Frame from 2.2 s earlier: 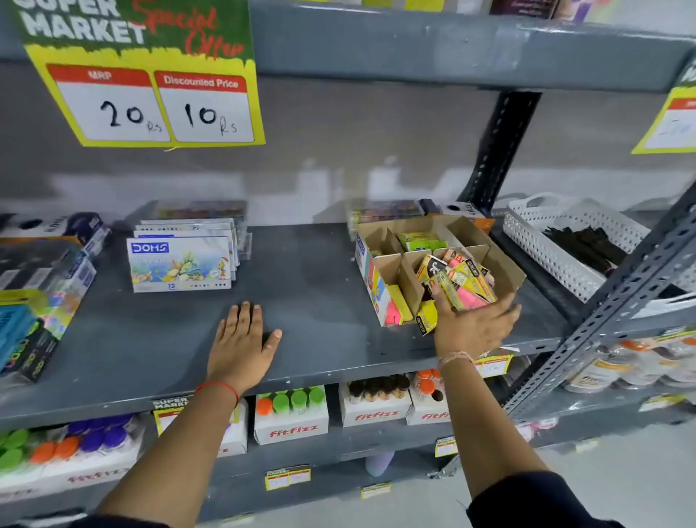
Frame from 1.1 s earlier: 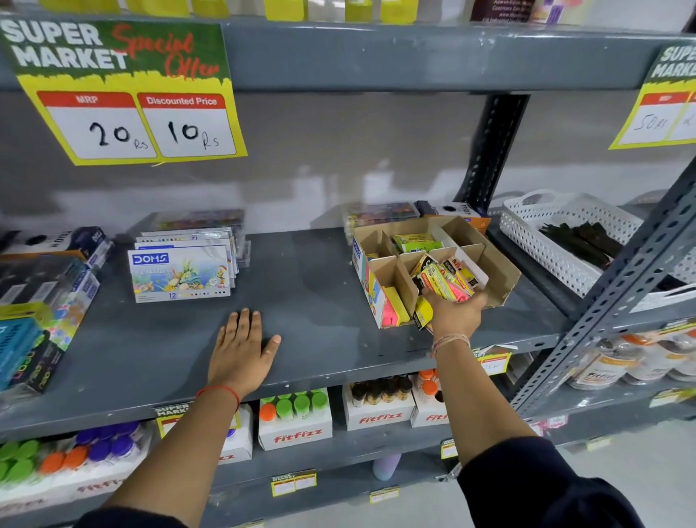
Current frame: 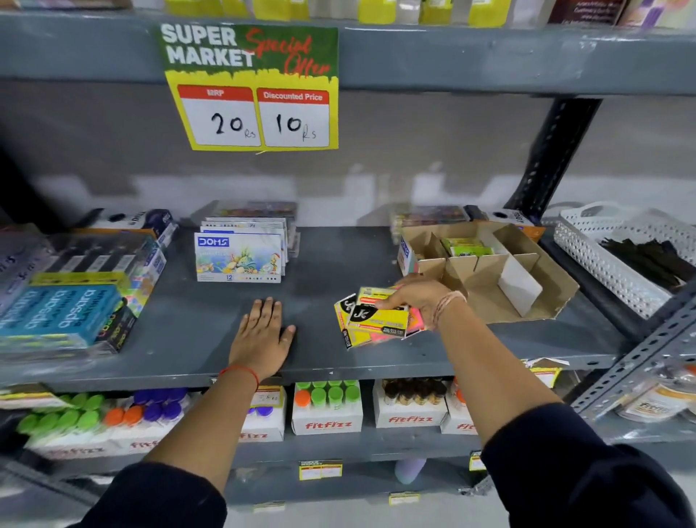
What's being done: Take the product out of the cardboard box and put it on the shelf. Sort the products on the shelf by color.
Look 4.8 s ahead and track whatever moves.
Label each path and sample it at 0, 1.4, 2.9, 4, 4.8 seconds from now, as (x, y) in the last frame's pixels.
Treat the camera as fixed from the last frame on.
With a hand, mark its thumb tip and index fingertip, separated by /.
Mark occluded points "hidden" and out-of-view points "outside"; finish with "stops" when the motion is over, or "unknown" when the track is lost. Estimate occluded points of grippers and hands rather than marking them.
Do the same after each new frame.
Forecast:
yellow sticky note pack: hidden (348, 260) (312, 291) stops
yellow sticky note pack: hidden hidden (361, 291) (350, 317) (350, 290)
pink sticky note pack: hidden (393, 318) (393, 318) (367, 272) hidden
right hand: (373, 313)/(385, 300) (356, 248)/(360, 242) (362, 320)/(351, 269) (372, 293)/(369, 266) (347, 291)/(344, 287)

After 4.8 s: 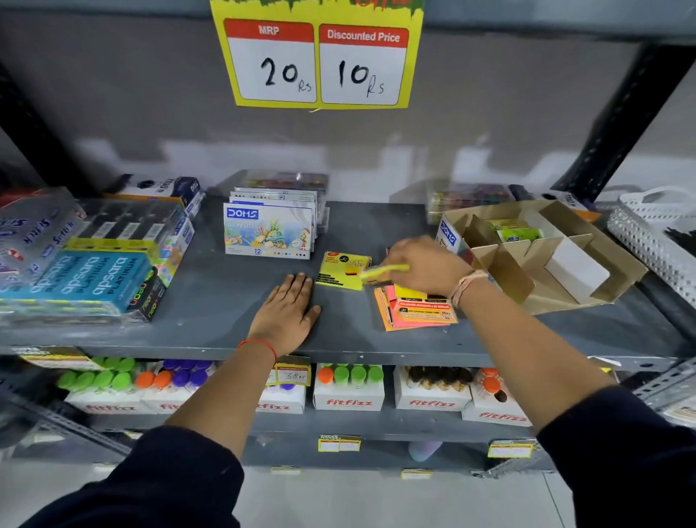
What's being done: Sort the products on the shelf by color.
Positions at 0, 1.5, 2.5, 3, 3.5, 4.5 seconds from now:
yellow sticky note pack: (385, 271) (343, 269) stops
pink sticky note pack: hidden hidden (417, 303) (417, 303) (410, 297) (414, 264)
orange sticky note pack: (422, 307) (420, 308) (361, 279) (345, 316) stops
orange sticky note pack: (386, 312) (386, 312) (386, 312) (386, 312) (386, 312) (403, 317)
right hand: (382, 273)/(378, 268) (411, 332)/(392, 277) (346, 296)/(338, 261) (335, 331)/(330, 289) (406, 317)/(391, 269) (406, 332)/(382, 282)

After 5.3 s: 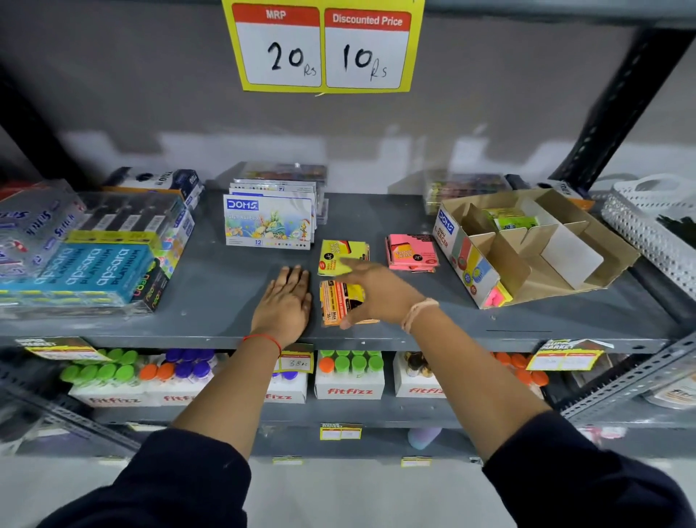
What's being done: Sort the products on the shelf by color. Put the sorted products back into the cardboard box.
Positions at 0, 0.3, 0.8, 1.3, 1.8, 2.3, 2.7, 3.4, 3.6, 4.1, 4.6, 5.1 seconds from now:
orange sticky note pack: (343, 302) (342, 297) (384, 294) (391, 296) (394, 294) (395, 303) (390, 301) (394, 301) (436, 260) (560, 278) (545, 282) (534, 276)
left hand: (307, 290)/(304, 265) (306, 291)/(304, 265) (312, 298)/(305, 272) (346, 305)/(338, 278) (345, 307)/(339, 278) (346, 307)/(339, 277) (350, 308)/(338, 279) stops
right hand: (341, 323)/(334, 273) (316, 311)/(359, 293) (358, 309)/(399, 297) (362, 308)/(390, 295) (371, 314)/(397, 294) (358, 324)/(399, 301) (375, 296)/(417, 288) (396, 295)/(402, 296) (438, 260)/(449, 262) (537, 278)/(545, 285) (529, 279)/(534, 290) (530, 291)/(534, 288)

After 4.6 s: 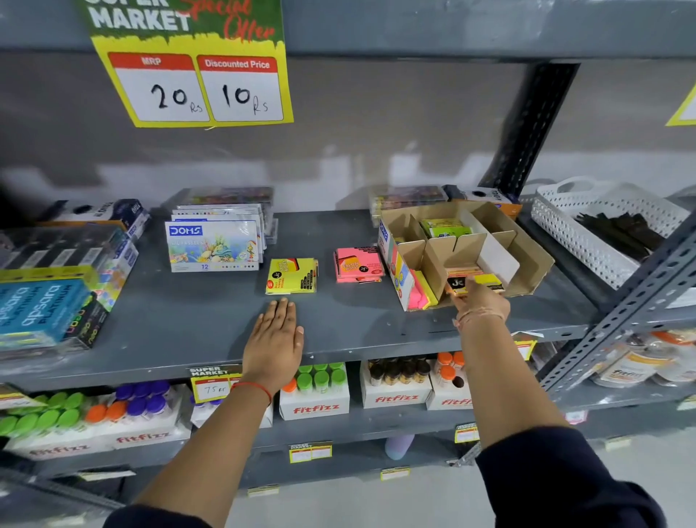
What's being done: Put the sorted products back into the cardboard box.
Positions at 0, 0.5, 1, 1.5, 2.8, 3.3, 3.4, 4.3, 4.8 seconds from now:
pink sticky note pack: (359, 265) (359, 265) (359, 265) (352, 266) (457, 263) (462, 275) (462, 275) (454, 277) (454, 277)
orange sticky note pack: (471, 282) (464, 277) (459, 291) stops
left hand: (299, 322)/(290, 295) (300, 322)/(289, 296) (292, 316)/(281, 293) (283, 322)/(275, 292) (286, 325)/(277, 298) stops
right hand: (463, 280)/(471, 289) (467, 291)/(472, 288) (470, 241)/(494, 241) (365, 276)/(339, 238) (440, 260)/(476, 243) (479, 256)/(478, 269) (490, 268)/(487, 276) (482, 235)/(493, 236) (299, 298)/(298, 242)

